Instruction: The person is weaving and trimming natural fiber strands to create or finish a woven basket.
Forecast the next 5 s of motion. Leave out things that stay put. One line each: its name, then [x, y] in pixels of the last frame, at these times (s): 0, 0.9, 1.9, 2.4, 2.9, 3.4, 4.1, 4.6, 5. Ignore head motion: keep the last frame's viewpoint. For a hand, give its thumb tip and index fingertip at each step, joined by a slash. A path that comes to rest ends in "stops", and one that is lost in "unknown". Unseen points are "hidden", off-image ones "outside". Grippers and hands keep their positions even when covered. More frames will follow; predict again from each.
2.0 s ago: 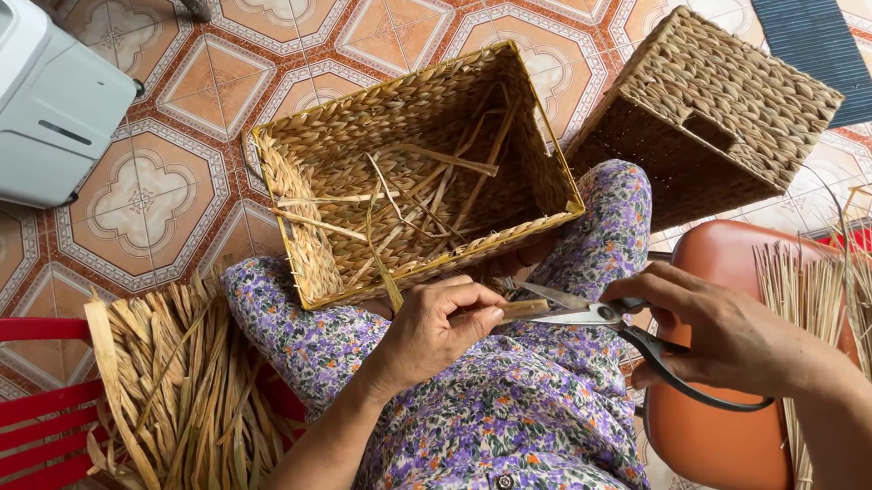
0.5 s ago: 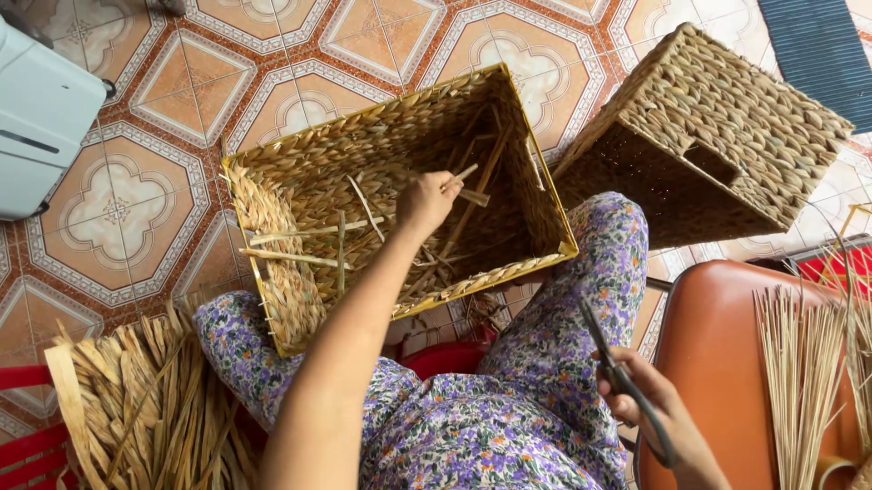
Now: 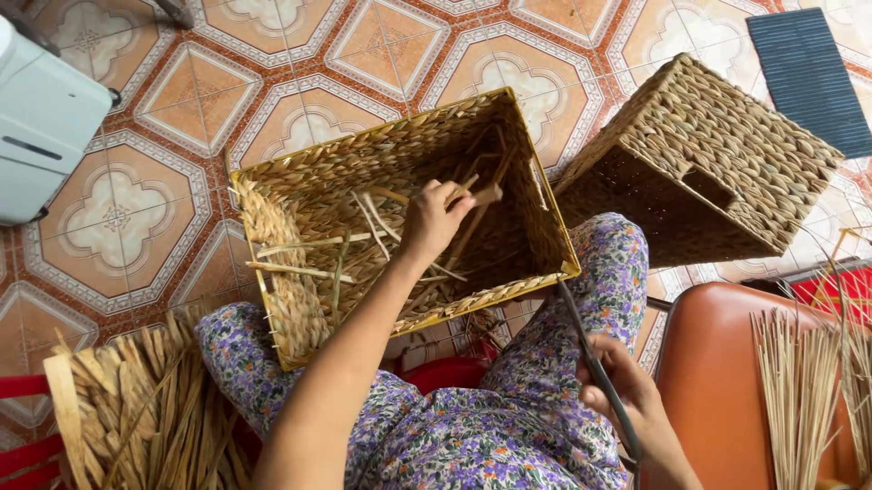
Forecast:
black-handled scissors: [594, 365] [498, 338] [597, 331] [597, 337] [620, 332] [510, 368] [507, 364] stops
small bunch of dried fiber strands: [450, 197] [435, 299] [426, 322] [429, 324] [439, 308] [450, 296] [453, 320] [455, 312] [458, 310]
left hand: [469, 206]/[461, 201] [470, 294]/[470, 294] [462, 331]/[462, 324] [466, 335]/[465, 325] [473, 321]/[483, 312] [447, 299]/[474, 256] [453, 306]/[459, 305] [465, 312]/[470, 313] [468, 313]/[473, 319]
right hand: [578, 393]/[577, 345] [467, 361]/[489, 299] [606, 393]/[580, 306] [612, 402]/[577, 315] [601, 395]/[600, 320] [479, 401]/[503, 340] [478, 388]/[498, 331] [468, 391]/[496, 323] [477, 388]/[499, 322]

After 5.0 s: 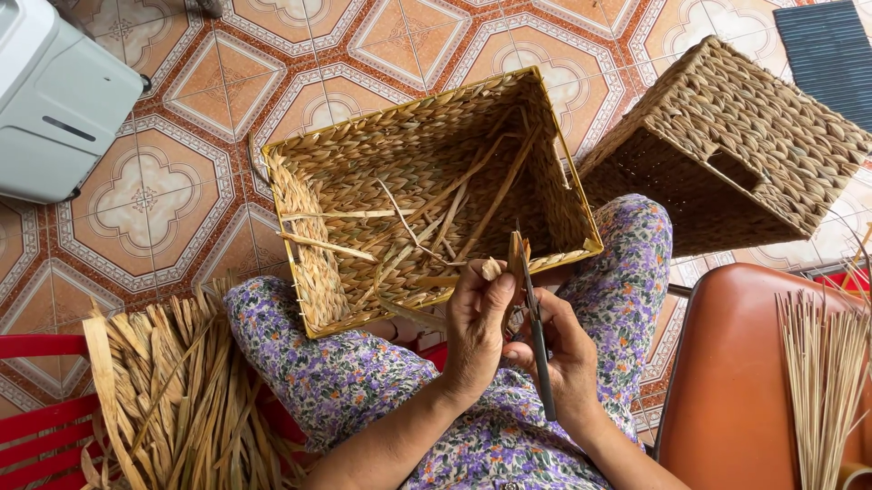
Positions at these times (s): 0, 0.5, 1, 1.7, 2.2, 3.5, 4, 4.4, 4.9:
black-handled scissors: [535, 327] [582, 308] [629, 303] [570, 279] [520, 281] [645, 276] [637, 290] [659, 300] [654, 282]
small bunch of dried fiber strands: [492, 275] [484, 261] [468, 129] [472, 197] [462, 259] [435, 275] [446, 278] [372, 212] [432, 190]
left hand: [503, 278]/[507, 285] [474, 252]/[480, 258] [496, 137]/[472, 125] [502, 193]/[508, 190] [492, 256]/[496, 255] [464, 284]/[464, 284] [472, 289]/[474, 286] [390, 204]/[401, 211] [442, 193]/[436, 196]
right hand: [507, 354]/[529, 293] [552, 332]/[560, 293] [612, 312]/[618, 288] [544, 293]/[559, 251] [489, 298]/[506, 243] [652, 337]/[618, 250] [649, 341]/[612, 266] [646, 335]/[634, 280] [652, 304]/[631, 276]

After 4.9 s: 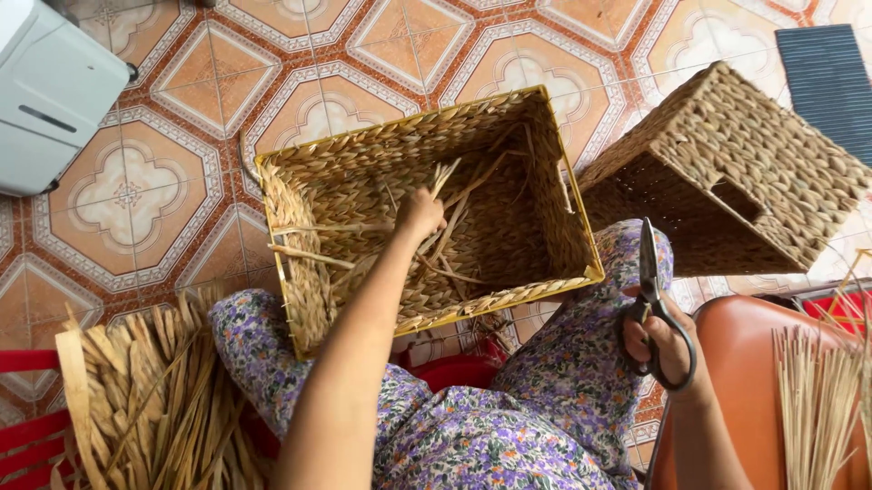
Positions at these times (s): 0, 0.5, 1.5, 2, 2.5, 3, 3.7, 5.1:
black-handled scissors: [650, 299] [649, 292] [510, 284] [486, 318] [504, 306] [576, 283] [568, 292] [519, 325]
small bunch of dried fiber strands: [429, 197] [421, 214] [406, 270] [416, 279] [418, 277] [396, 282] [405, 289] [423, 272]
left hand: [439, 202]/[433, 204] [443, 209]/[439, 212] [456, 276]/[461, 273] [460, 285]/[465, 289] [456, 285]/[462, 286] [433, 298]/[435, 299] [438, 312]/[436, 312] [460, 287]/[469, 286]
right hand: [648, 322]/[626, 292] [641, 309]/[624, 281] [475, 316]/[487, 268] [463, 345]/[465, 299] [482, 339]/[482, 297] [571, 334]/[554, 250] [579, 326]/[551, 262] [502, 361]/[493, 308]

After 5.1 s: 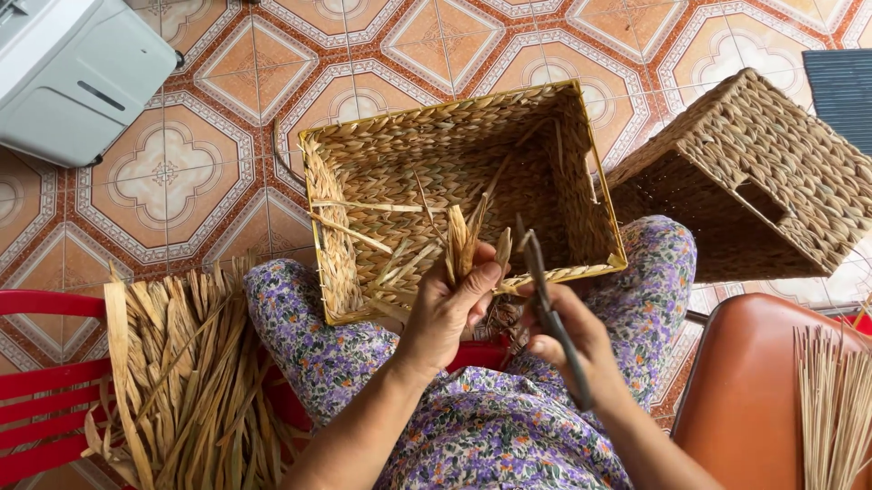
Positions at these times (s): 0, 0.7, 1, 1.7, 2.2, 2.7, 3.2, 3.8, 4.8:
black-handled scissors: [548, 316] [525, 317] [523, 308] [524, 313] [574, 295] [655, 294] [624, 302] [619, 300] [564, 247]
small bunch of dried fiber strands: [459, 256] [457, 260] [456, 261] [460, 262] [438, 248] [412, 174] [418, 244] [430, 235] [466, 264]
left hand: [494, 272]/[502, 272] [491, 275]/[497, 268] [492, 277]/[498, 275] [494, 275]/[502, 272] [472, 258]/[483, 261] [459, 174]/[437, 168] [460, 271]/[460, 271] [463, 262]/[459, 262] [512, 289]/[513, 280]
right hand: [530, 348]/[521, 299] [493, 349]/[511, 287] [486, 344]/[522, 281] [489, 337]/[517, 285] [544, 309]/[551, 277] [648, 300]/[639, 280] [606, 310]/[601, 289] [601, 311]/[595, 289] [525, 270]/[542, 231]

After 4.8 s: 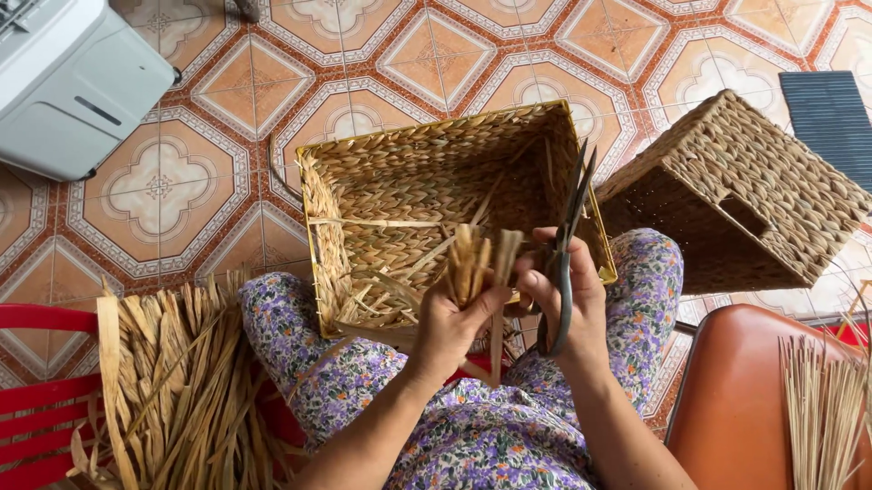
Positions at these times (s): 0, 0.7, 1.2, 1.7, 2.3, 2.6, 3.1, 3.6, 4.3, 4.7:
black-handled scissors: [561, 256] [522, 313] [563, 297] [621, 293] [617, 303] [624, 312] [664, 292] [656, 303] [602, 290] [538, 259]
small bunch of dried fiber strands: [466, 272] [464, 273] [455, 277] [437, 288] [443, 290] [454, 287] [394, 160] [403, 267] [461, 251] [448, 282]
left hand: [511, 297]/[511, 288] [504, 291]/[499, 295] [481, 293]/[488, 294] [465, 307]/[466, 301] [470, 313]/[471, 303] [482, 307]/[480, 298] [426, 160]/[420, 164] [446, 275]/[452, 270] [493, 276]/[502, 271] [478, 308]/[491, 303]
right hand: [523, 278]/[539, 240] [498, 335]/[502, 290] [544, 328]/[545, 281] [627, 341]/[607, 262] [633, 349]/[607, 277] [636, 354]/[606, 290] [643, 318]/[639, 282] [651, 319]/[634, 296] [573, 314]/[577, 277] [500, 295]/[513, 246]

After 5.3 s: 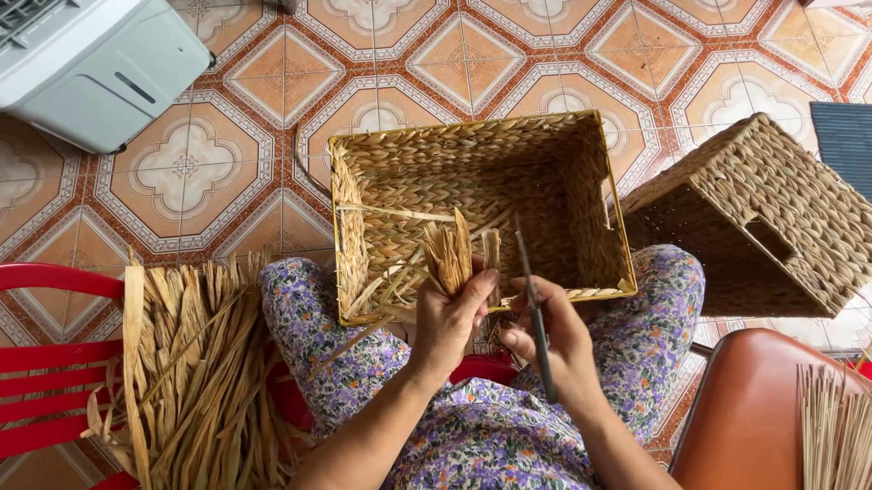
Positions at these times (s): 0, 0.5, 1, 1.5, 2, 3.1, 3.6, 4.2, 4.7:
black-handled scissors: [535, 316] [521, 315] [533, 318] [556, 321] [617, 299] [631, 304] [658, 299] [637, 305] [642, 303]
small bunch of dried fiber strands: [451, 265] [450, 268] [473, 275] [484, 276] [459, 270] [470, 279] [435, 234] [392, 224] [384, 240]
left hand: [489, 276]/[492, 276] [491, 276]/[495, 278] [509, 286]/[512, 286] [516, 288]/[517, 294] [491, 286]/[492, 290] [497, 298]/[495, 289] [454, 255]/[463, 252] [442, 239]/[436, 241] [446, 258]/[452, 252]
right hand: [505, 337]/[521, 285] [486, 345]/[515, 287] [504, 341]/[516, 292] [532, 341]/[534, 305] [600, 347]/[603, 282] [636, 349]/[616, 279] [645, 336]/[642, 279] [623, 326]/[618, 305] [627, 319]/[621, 301]

